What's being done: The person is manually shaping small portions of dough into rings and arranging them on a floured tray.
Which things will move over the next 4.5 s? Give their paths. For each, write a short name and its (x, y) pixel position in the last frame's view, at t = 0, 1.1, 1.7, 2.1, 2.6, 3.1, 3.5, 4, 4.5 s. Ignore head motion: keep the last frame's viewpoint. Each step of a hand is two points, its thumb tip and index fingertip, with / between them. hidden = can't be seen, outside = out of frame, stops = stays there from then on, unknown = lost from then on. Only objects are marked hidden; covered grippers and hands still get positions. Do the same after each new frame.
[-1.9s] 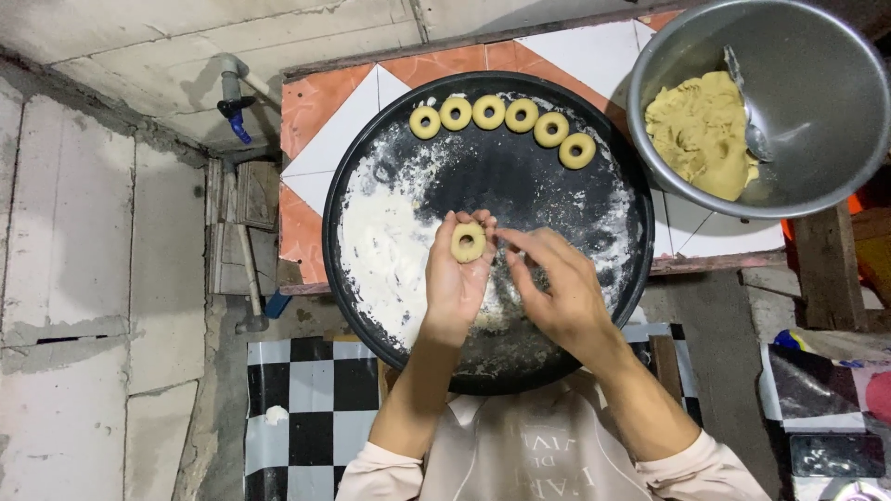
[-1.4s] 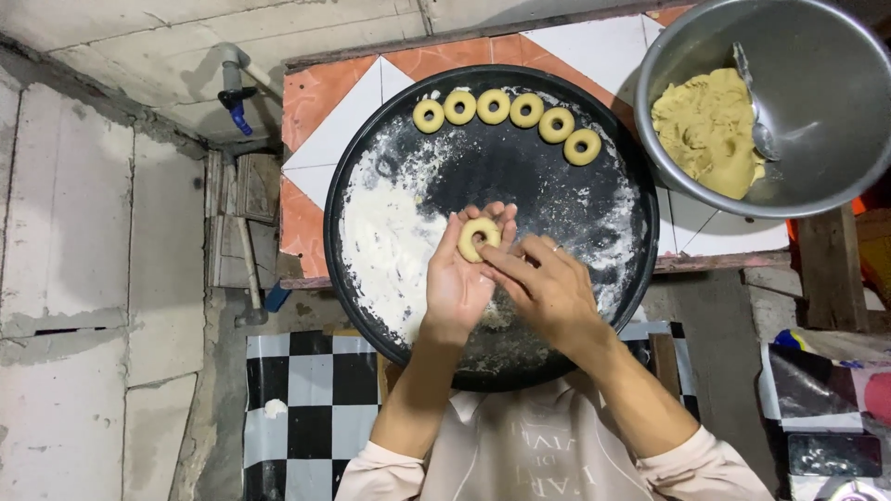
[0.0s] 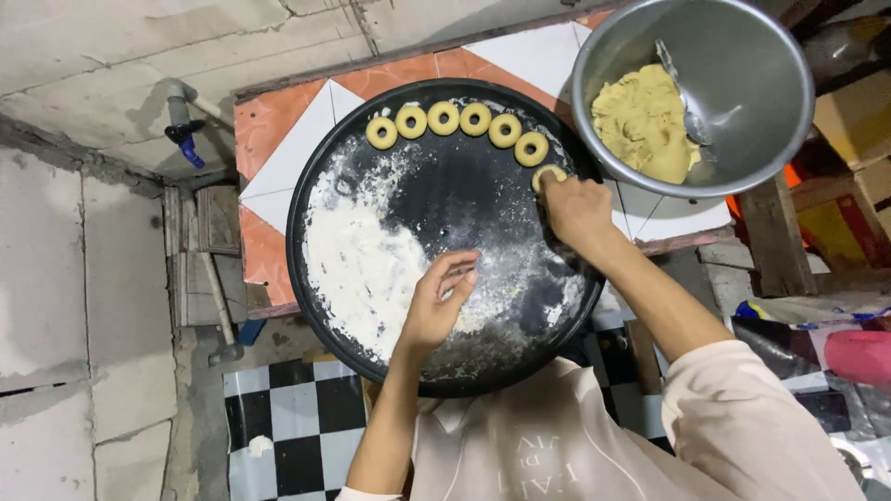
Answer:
small portion of yellow dough: (548, 180) (548, 178) (502, 211) (484, 238) (498, 218) (497, 231) (503, 241) (438, 225) (456, 218)
left hand: (476, 275)/(478, 257) (484, 285)/(485, 270) (476, 258)/(474, 239) (484, 250)/(471, 223) (459, 239)/(447, 219) (422, 231)/(438, 216) (427, 230)/(447, 235) (450, 232)/(446, 207) (386, 212)/(422, 252)
right hand: (553, 202)/(549, 181) (556, 234)/(566, 229) (507, 214)/(508, 214) (485, 233)/(483, 238) (499, 229)/(503, 206) (500, 229)/(491, 206) (499, 224)/(491, 233) (471, 234)/(473, 194) (486, 232)/(469, 224)

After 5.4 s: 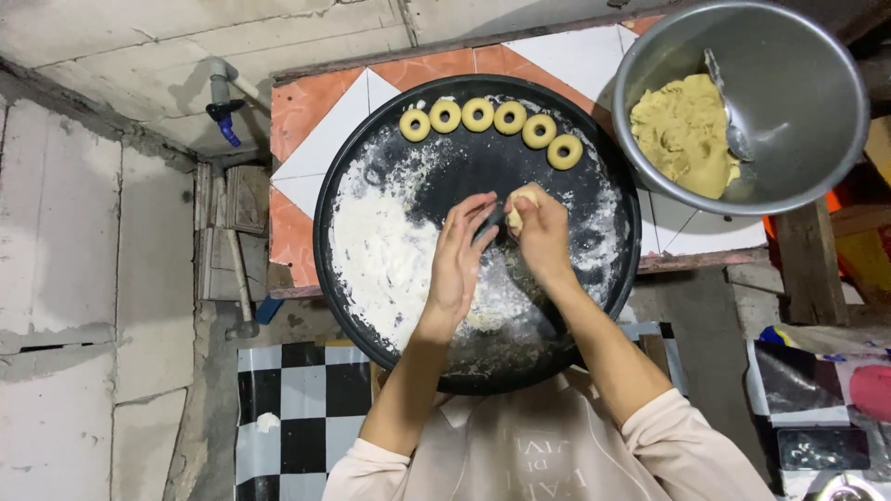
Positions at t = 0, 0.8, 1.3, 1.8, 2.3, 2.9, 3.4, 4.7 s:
small portion of yellow dough: (521, 207) (507, 228) (496, 243) (478, 232) (488, 238) (516, 233) hidden (504, 246)
left hand: (460, 213)/(485, 193) (507, 222)/(509, 165) (489, 210)/(507, 173) (467, 204)/(494, 200) (488, 212)/(458, 190) (442, 201)/(470, 190) (487, 202)/(506, 168) (472, 242)/(486, 157)
right hand: (519, 193)/(507, 213) (529, 193)/(528, 147) (550, 182)/(552, 118) (564, 181)/(541, 137) (519, 224)/(503, 167) (522, 193)/(505, 226) (499, 201)/(510, 156) (502, 199)/(535, 113)

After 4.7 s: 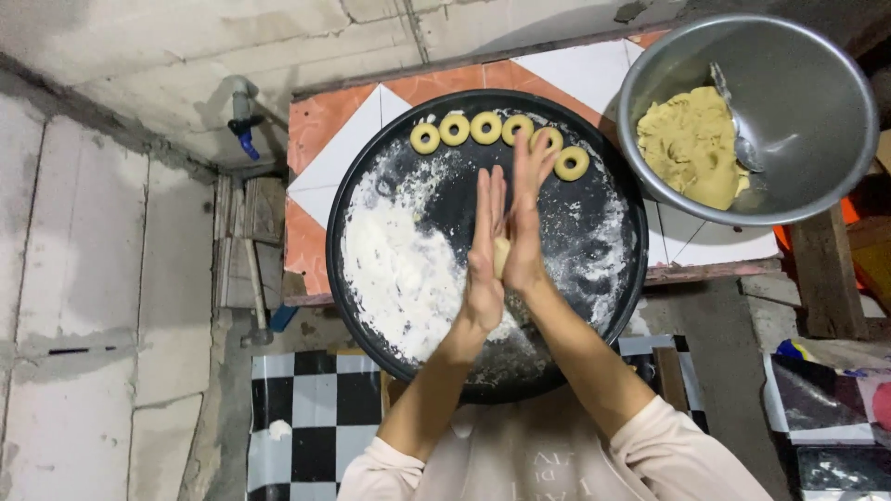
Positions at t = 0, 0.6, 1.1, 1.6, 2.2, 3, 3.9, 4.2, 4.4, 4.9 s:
small portion of yellow dough: (501, 256) (507, 240) (480, 233) (482, 241) (514, 220) (498, 244) (491, 263) (496, 251) (491, 258) (500, 256)
left hand: (469, 252)/(484, 171) (483, 225)/(523, 176) (486, 220)/(494, 211) (479, 211)/(462, 198) (459, 213)/(483, 196) (458, 201)/(470, 166) (478, 242)/(468, 149) (484, 247)/(472, 151) (483, 256)/(470, 157) (497, 287)/(475, 177)
right hand: (498, 211)/(530, 129) (544, 221)/(557, 161) (560, 198)/(557, 170) (530, 217)/(521, 194) (514, 205)/(499, 212) (486, 236)/(497, 184) (501, 240)/(497, 165) (517, 216)/(525, 133) (486, 237)/(489, 161) (528, 209)/(536, 127)

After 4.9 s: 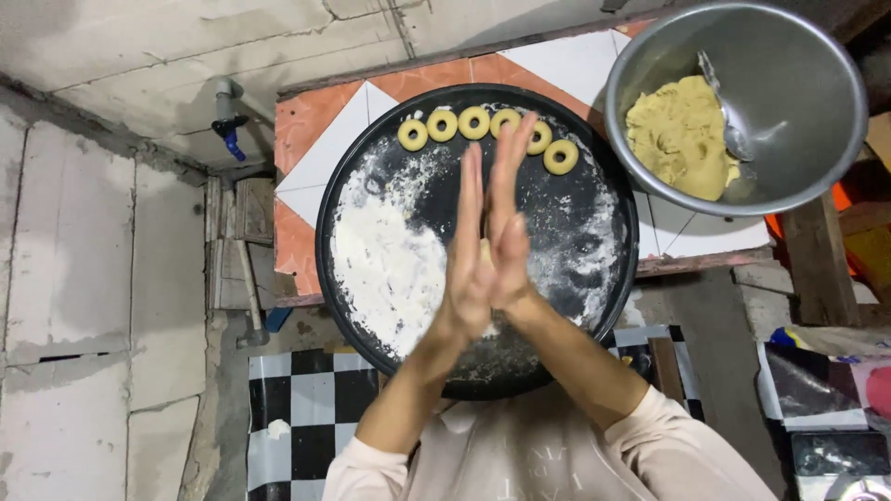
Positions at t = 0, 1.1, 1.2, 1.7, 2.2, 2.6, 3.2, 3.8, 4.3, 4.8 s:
small portion of yellow dough: (486, 255) (517, 233) (492, 243) (488, 236) (467, 221) (465, 229) (483, 259) (483, 269) (483, 279) hidden
left hand: (481, 287)/(459, 174) (523, 276)/(507, 187) (483, 228)/(498, 145) (473, 219)/(485, 192) (492, 237)/(471, 184) (423, 214)/(475, 232) (464, 238)/(468, 182) (449, 226)/(457, 138) (471, 225)/(446, 140) (472, 236)/(467, 145)
right hand: (514, 206)/(520, 122) (560, 157)/(575, 106) (565, 160)/(581, 105) (566, 191)/(586, 147) (523, 214)/(513, 194) (514, 228)/(504, 209) (481, 216)/(479, 162) (477, 249)/(478, 184) (468, 262)/(470, 188) (471, 256)/(474, 176)

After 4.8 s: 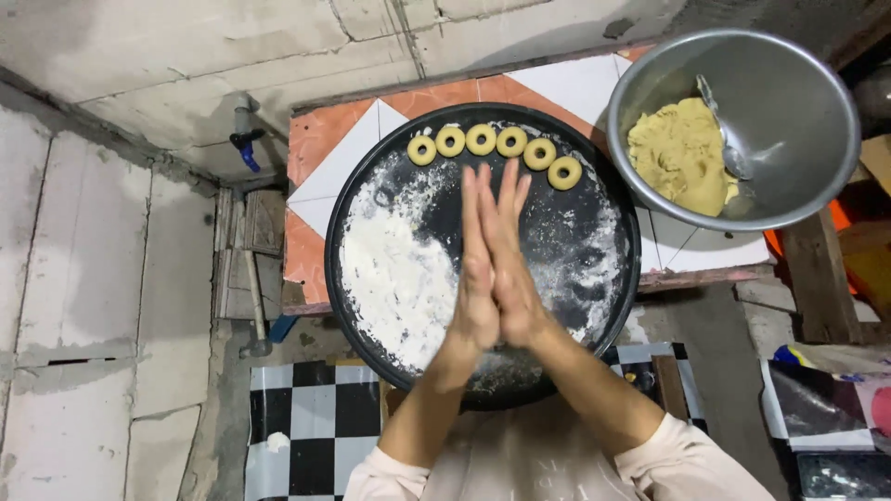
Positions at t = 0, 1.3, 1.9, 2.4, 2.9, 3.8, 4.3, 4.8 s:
small portion of yellow dough: hidden (496, 290) (493, 295) (490, 300) (479, 307) (483, 297) (492, 286) (499, 277)
left hand: (483, 243)/(479, 160) (454, 225)/(467, 141) (453, 245)/(458, 152) (464, 277)/(449, 166) (459, 297)/(449, 191) (473, 321)/(464, 227) (442, 279)/(460, 176) (492, 295)/(476, 200)
right hand: (480, 264)/(484, 189) (523, 277)/(508, 189) (511, 268)/(508, 186) (498, 289)/(506, 197) (471, 290)/(483, 188) (494, 287)/(481, 202) (483, 268)/(483, 184) (515, 249)/(511, 148)

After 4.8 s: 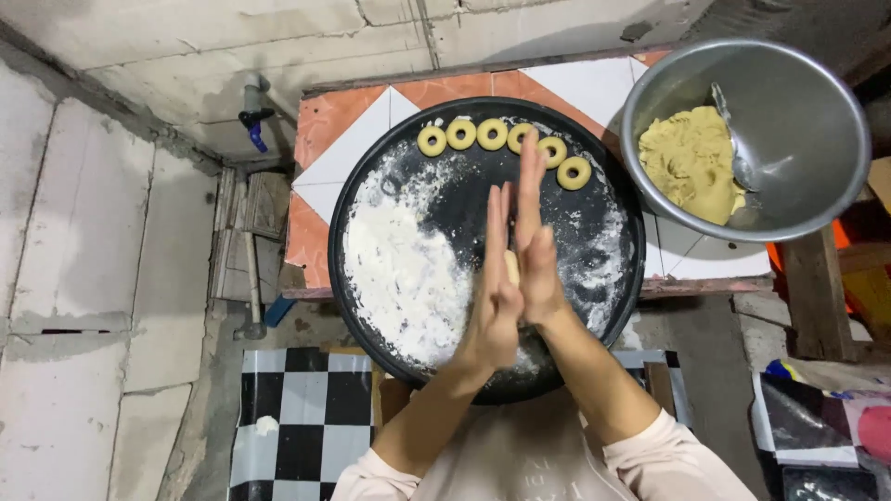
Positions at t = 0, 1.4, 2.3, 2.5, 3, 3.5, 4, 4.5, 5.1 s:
left hand: (506, 284)/(491, 190) (424, 246)/(433, 198) (477, 251)/(495, 165) (475, 255)/(497, 167) (443, 270)/(489, 155) (429, 298)/(473, 175) (401, 231)/(465, 152) (407, 257)/(473, 176) (408, 270)/(474, 195)
right hand: (529, 241)/(530, 141) (501, 308)/(491, 203) (497, 319)/(479, 205) (498, 302)/(515, 189) (483, 270)/(512, 154) (463, 275)/(468, 183) (467, 289)/(472, 177) (426, 361)/(421, 238) (453, 367)/(425, 249)

